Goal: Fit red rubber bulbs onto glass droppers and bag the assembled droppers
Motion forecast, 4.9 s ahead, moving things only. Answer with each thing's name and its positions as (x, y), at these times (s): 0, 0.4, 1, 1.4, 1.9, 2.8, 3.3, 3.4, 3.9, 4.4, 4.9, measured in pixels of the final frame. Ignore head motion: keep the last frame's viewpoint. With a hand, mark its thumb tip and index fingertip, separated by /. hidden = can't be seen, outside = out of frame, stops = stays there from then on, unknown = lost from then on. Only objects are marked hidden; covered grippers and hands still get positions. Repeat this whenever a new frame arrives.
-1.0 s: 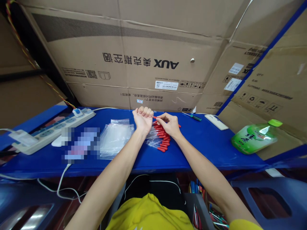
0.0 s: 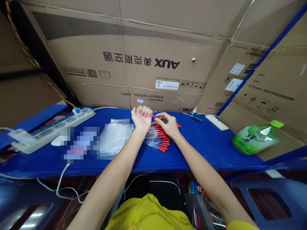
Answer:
glass dropper with red bulb: (151, 116) (151, 116) (152, 116) (152, 117) (155, 116) (153, 122) (153, 122) (153, 122) hidden hidden hidden
clear glass dropper tube: hidden hidden hidden hidden hidden hidden hidden (162, 111) (156, 104) (155, 113) (158, 116)
red rubber bulb: hidden hidden hidden hidden hidden hidden hidden hidden (177, 124) (176, 117) (165, 116)
left hand: (135, 105)/(138, 114) (137, 105)/(139, 114) (138, 106)/(139, 115) (139, 106)/(140, 115) (137, 106)/(140, 109) (156, 112)/(160, 111) (163, 111)/(162, 112) (165, 111)/(164, 111) (158, 103)/(158, 104) (157, 113)/(157, 114) (162, 115)/(163, 118)
right hand: (155, 119)/(155, 117) (156, 119)/(156, 118) (156, 118)/(157, 118) (156, 119)/(156, 119) (161, 117)/(161, 116) (175, 114)/(173, 114) (179, 116)/(176, 116) (179, 115)/(177, 115) (177, 124)/(178, 126) (177, 118)/(177, 118) (164, 115)/(165, 115)

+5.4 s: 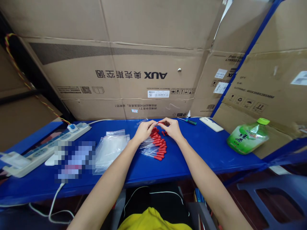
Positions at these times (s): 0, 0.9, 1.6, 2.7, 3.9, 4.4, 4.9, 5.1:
left hand: (156, 123)/(159, 125) (156, 127)/(157, 128) (154, 125)/(154, 130) (155, 122)/(155, 126) (155, 124)/(156, 126) stops

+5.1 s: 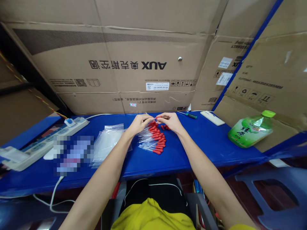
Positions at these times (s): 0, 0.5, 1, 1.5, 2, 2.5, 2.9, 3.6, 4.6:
clear glass dropper tube: (152, 119) (152, 118) (152, 119) (152, 120) (147, 125) (147, 125) (147, 125) hidden hidden
clear glass dropper tube: hidden hidden hidden hidden hidden (144, 122) (145, 121) (153, 115) (151, 115)
red rubber bulb: hidden hidden hidden hidden hidden (170, 126) (172, 125) (164, 114) (157, 115)
left hand: (154, 119)/(156, 122) (154, 118)/(155, 119) (153, 119)/(155, 121) (154, 119)/(155, 121) (144, 119)/(147, 118) (144, 123)/(146, 122) (145, 123)/(144, 124) (150, 116)/(154, 116) (153, 116)/(153, 121)
right hand: (157, 120)/(157, 118) (158, 119)/(159, 117) (157, 120)/(158, 118) (156, 120)/(157, 118) (153, 123)/(153, 123) (169, 117)/(167, 118) (174, 126)/(171, 124) (163, 116)/(164, 115) (156, 116)/(157, 115)

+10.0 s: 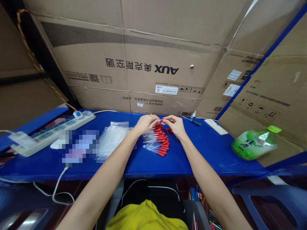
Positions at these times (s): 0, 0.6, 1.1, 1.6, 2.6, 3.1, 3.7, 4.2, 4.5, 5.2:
clear glass dropper tube: (157, 119) (158, 117) (152, 117) (149, 117) (151, 118) (153, 124) (151, 126) (151, 126) hidden hidden
red rubber bulb: (162, 120) (164, 117) (158, 119) (155, 119) (156, 120) (160, 122) (158, 124) (158, 124) hidden hidden
clear glass dropper tube: hidden hidden hidden hidden hidden hidden (148, 116) (150, 115) (153, 115) (157, 118)
red rubber bulb: hidden hidden hidden hidden hidden hidden (170, 129) (170, 128) (172, 124) (169, 119)
left hand: (160, 120)/(160, 123) (160, 118)/(160, 120) (141, 106)/(144, 115) (139, 107)/(140, 115) (140, 107)/(142, 115) (144, 111)/(145, 113) (147, 121)/(148, 122) (150, 115)/(152, 119) (154, 118)/(156, 118) (160, 119)/(159, 121)
right hand: (163, 121)/(163, 120) (165, 117)/(165, 117) (157, 122)/(159, 119) (155, 122)/(158, 122) (156, 121)/(158, 121) (162, 122)/(161, 122) (171, 120)/(169, 122) (169, 129)/(169, 130) (173, 124)/(171, 123) (169, 120)/(169, 118)

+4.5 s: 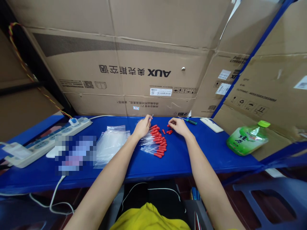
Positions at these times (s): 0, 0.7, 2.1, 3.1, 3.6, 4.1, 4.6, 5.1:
clear glass dropper tube: (150, 118) (153, 121) stops
red rubber bulb: (169, 125) (165, 120) (160, 122) stops
left hand: (150, 120)/(153, 120) (156, 121)/(156, 123) (158, 123)/(159, 125) (156, 121)/(158, 123) stops
right hand: (170, 125)/(168, 125) (165, 122)/(165, 119) (160, 122)/(160, 121) stops

